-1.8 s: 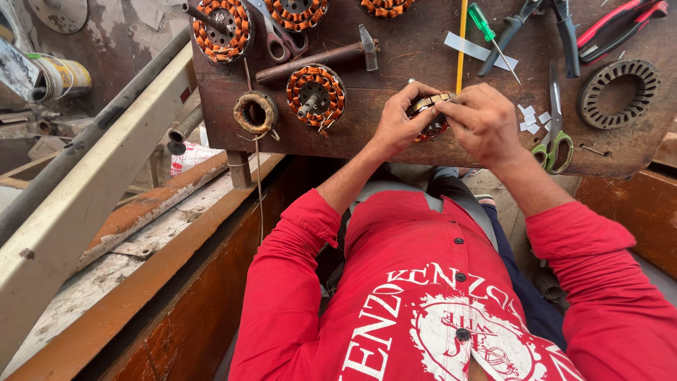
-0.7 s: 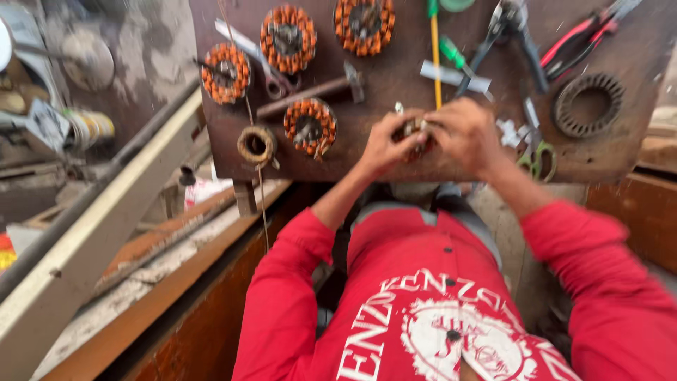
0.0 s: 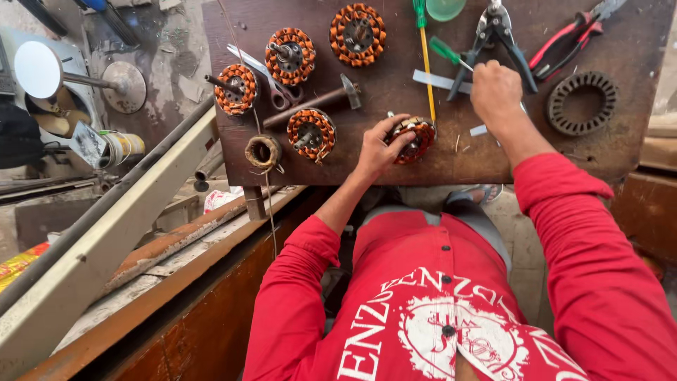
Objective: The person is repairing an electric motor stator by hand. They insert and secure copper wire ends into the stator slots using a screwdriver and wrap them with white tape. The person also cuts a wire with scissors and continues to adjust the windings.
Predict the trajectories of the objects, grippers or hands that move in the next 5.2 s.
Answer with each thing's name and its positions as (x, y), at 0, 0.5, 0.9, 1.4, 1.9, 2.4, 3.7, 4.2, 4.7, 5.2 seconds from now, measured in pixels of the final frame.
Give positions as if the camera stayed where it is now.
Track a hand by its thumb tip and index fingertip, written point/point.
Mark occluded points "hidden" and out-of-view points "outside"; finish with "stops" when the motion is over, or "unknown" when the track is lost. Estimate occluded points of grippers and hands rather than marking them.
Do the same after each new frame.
copper-wound stator with shaft: (411, 139) (416, 143) (412, 141) (417, 142) (416, 138) (418, 142) (409, 144) (423, 151) (412, 161) (413, 149)
small green screwdriver: (455, 57) (447, 81) (416, 92) (468, 79) (474, 82) (456, 81) (489, 83) stops
left hand: (412, 138)/(408, 120) (419, 140)/(411, 120) (419, 138)/(412, 121) (418, 141)/(417, 122) (416, 139)/(415, 120) (419, 140)/(412, 122) (408, 132)/(409, 124) (421, 171)/(422, 151) (417, 178)/(412, 159) (414, 165)/(419, 144)
right hand: (481, 81)/(482, 84) (418, 116)/(421, 107) (411, 120)/(414, 116) (433, 112)/(441, 104) (429, 112)/(437, 107) (421, 116)/(425, 112) (419, 136)/(415, 127) (439, 161)/(430, 137) (427, 174)/(427, 154) (430, 159)/(429, 136)

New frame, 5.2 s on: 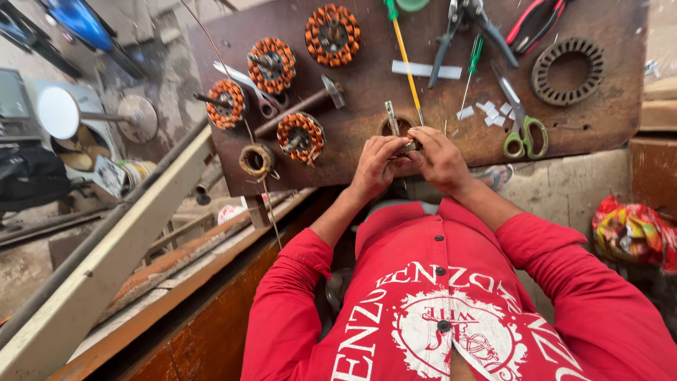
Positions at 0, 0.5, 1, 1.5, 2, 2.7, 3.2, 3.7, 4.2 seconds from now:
copper-wound stator with shaft: (405, 147) (424, 152) (414, 153) (404, 138) (388, 148) (401, 143) (406, 139) (400, 141) (400, 141)
green-handled scissors: (520, 119) (520, 119) (520, 119) (520, 119) (520, 119) (520, 119) (520, 119) (520, 119) (517, 133)
left hand: (405, 161)/(407, 140) (412, 168)/(408, 142) (336, 143)/(412, 125) (364, 128)/(403, 110) (368, 167)/(359, 129) (407, 164)/(389, 144) (412, 154)/(411, 142) (413, 173)/(427, 175) (410, 224)/(420, 225)
right hand: (421, 154)/(416, 132) (422, 113)/(408, 127) (430, 124)/(423, 128) (384, 182)/(417, 127) (397, 149)/(396, 131) (427, 145)/(419, 135) (415, 162)/(422, 134) (444, 221)/(432, 212) (517, 166)/(534, 130)

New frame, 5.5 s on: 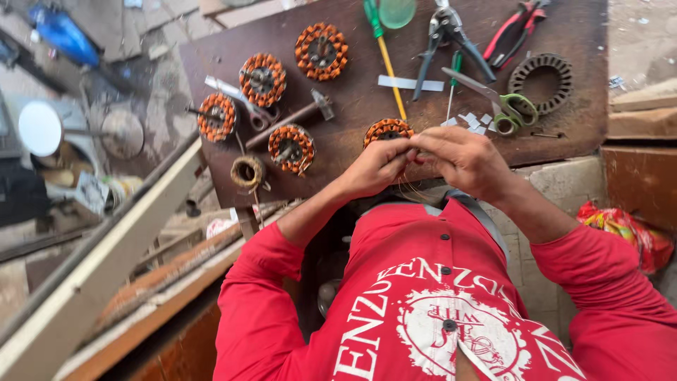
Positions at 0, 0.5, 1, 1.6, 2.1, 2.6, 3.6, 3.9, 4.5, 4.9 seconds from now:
left hand: (415, 150)/(424, 153) (392, 148)/(392, 137) (389, 168)/(386, 138) (386, 174)/(379, 147) (292, 94)/(293, 93) (306, 102)/(307, 101) (291, 97)/(296, 96) (300, 99)/(305, 100) (274, 113)/(275, 110) (253, 146)/(253, 145)
right hand: (435, 158)/(418, 139) (400, 138)/(401, 130) (395, 145)/(393, 149) (383, 157)/(381, 147) (386, 126)/(390, 124) (370, 130)/(377, 124) (333, 102)/(325, 98) (311, 102)/(304, 99) (286, 97)/(281, 91) (305, 106)/(308, 105)

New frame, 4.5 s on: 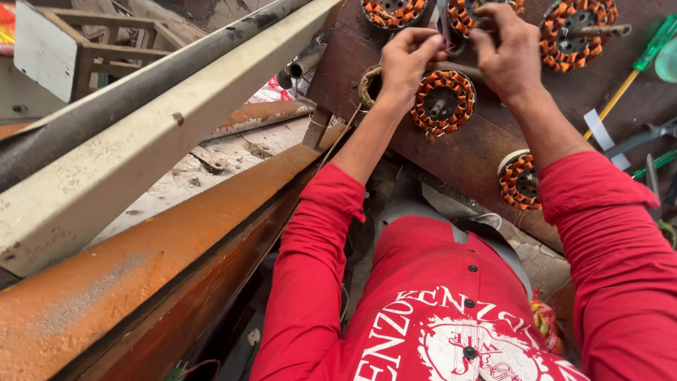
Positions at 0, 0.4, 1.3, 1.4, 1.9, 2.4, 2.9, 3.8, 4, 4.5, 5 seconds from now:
left hand: (437, 37)/(437, 33) (388, 55)/(386, 51) (505, 43)/(504, 37) (519, 60)/(519, 48) (511, 135)/(519, 135) (489, 104)/(495, 103) (507, 101)/(516, 99) (549, 159)/(551, 159) (575, 200)/(586, 197) (561, 185)/(571, 185) (592, 179)/(602, 179)
right hand: (475, 36)/(477, 25) (454, 51)/(457, 53) (522, 69)/(535, 49) (542, 85)/(557, 52) (525, 154)/(528, 147) (504, 153)/(539, 126) (539, 151)/(545, 144) (599, 231)/(632, 217) (582, 226)/(582, 212) (613, 243)/(608, 229) (620, 211)/(620, 200)

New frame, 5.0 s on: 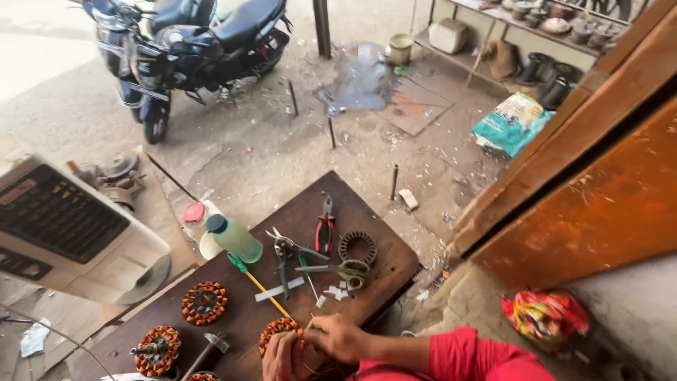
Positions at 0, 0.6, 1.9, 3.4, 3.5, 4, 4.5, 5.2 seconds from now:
left hand: (295, 343)/(293, 340) (286, 368)/(284, 364) outside/(252, 375) outside outside outside outside outside
right hand: (308, 341)/(308, 334) (293, 362)/(292, 357) (249, 373)/(253, 365) outside outside outside outside outside

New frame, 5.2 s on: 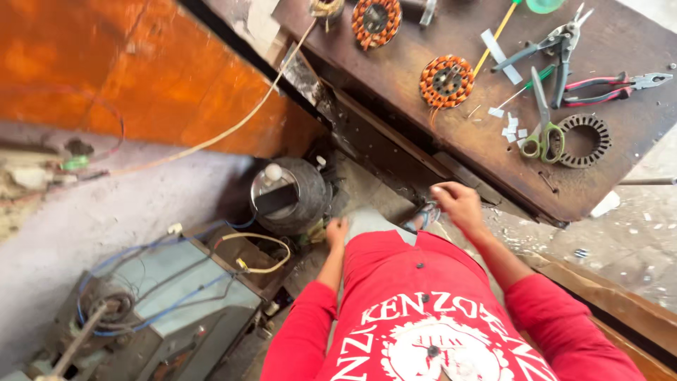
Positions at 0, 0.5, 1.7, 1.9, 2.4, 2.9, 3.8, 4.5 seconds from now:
green-handled scissors: (545, 122) (545, 122) (545, 122) (545, 122) (545, 122) (545, 122) (545, 122) (583, 119)
wooden drawer: hidden hidden (505, 225) (502, 226) (504, 209) (504, 209) (502, 198) hidden
thin white insulation sleeve: hidden hidden hidden hidden hidden hidden (510, 198) (540, 93)
left hand: (353, 200)/(345, 206) (456, 128)/(446, 148) (361, 201)/(357, 205) (354, 209)/(351, 214) (351, 222)/(349, 224) (330, 235)/(326, 235) (460, 213)/(455, 213) (501, 83)/(502, 77)
right hand: (437, 190)/(433, 189) (495, 201)/(492, 200) (479, 224)/(474, 243) (457, 241)/(455, 253) (485, 209)/(525, 210) (503, 201)/(527, 188) (502, 219)/(503, 216) (571, 151)/(609, 122)

